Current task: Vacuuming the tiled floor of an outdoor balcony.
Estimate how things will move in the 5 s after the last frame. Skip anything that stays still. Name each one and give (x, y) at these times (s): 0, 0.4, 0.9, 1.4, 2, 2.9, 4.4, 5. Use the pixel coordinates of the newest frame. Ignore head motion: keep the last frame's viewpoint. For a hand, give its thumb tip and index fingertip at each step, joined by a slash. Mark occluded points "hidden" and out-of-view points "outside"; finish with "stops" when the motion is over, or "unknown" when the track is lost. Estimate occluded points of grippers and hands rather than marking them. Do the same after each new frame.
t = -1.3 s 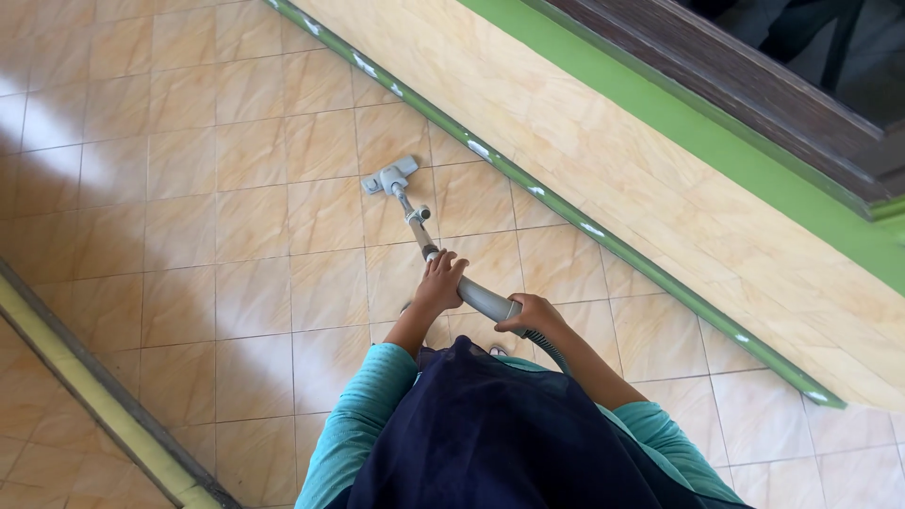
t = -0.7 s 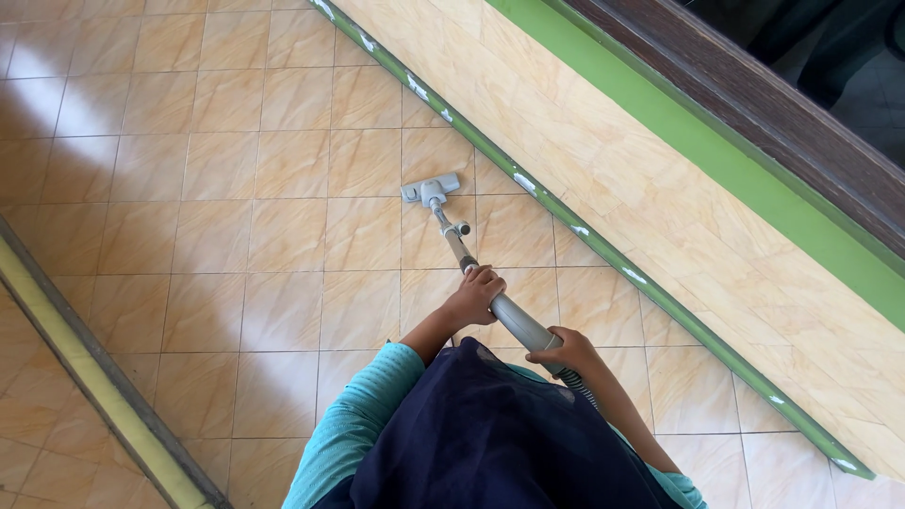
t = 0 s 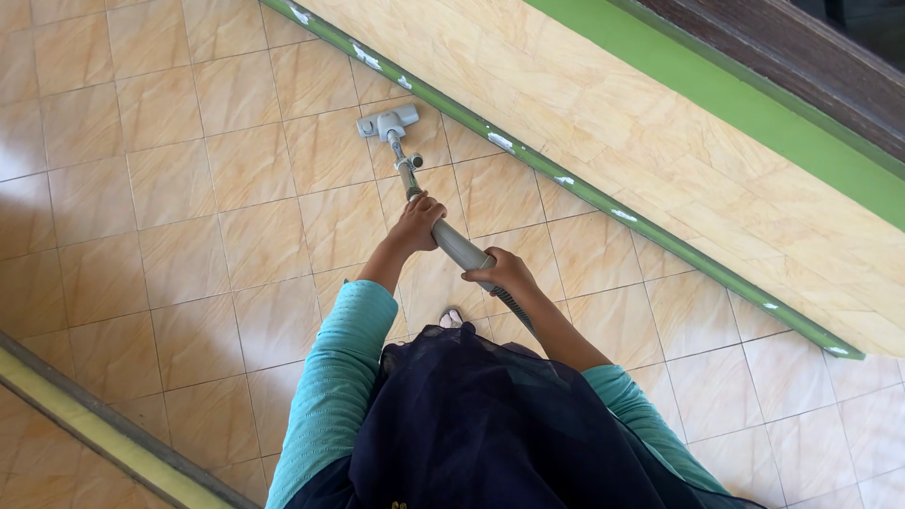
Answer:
vacuum cleaner with grey wand and floor head: (416, 195) (450, 250) (459, 366) (422, 438) (333, 329) (281, 248) (199, 84) (163, 143)
left hand: (437, 239)/(445, 217) (477, 296)/(483, 279) (479, 422)/(488, 410) (458, 499)/(466, 488) (364, 365)/(373, 355) (310, 290)/(319, 281) (224, 138)/(233, 127) (154, 204)/(165, 195)
right hand: (463, 278)/(479, 265) (504, 350)/(520, 334) (514, 495)/(532, 461) outside (383, 435)/(403, 407) (320, 343)/(349, 322) (188, 163)/(228, 170) (138, 254)/(189, 249)

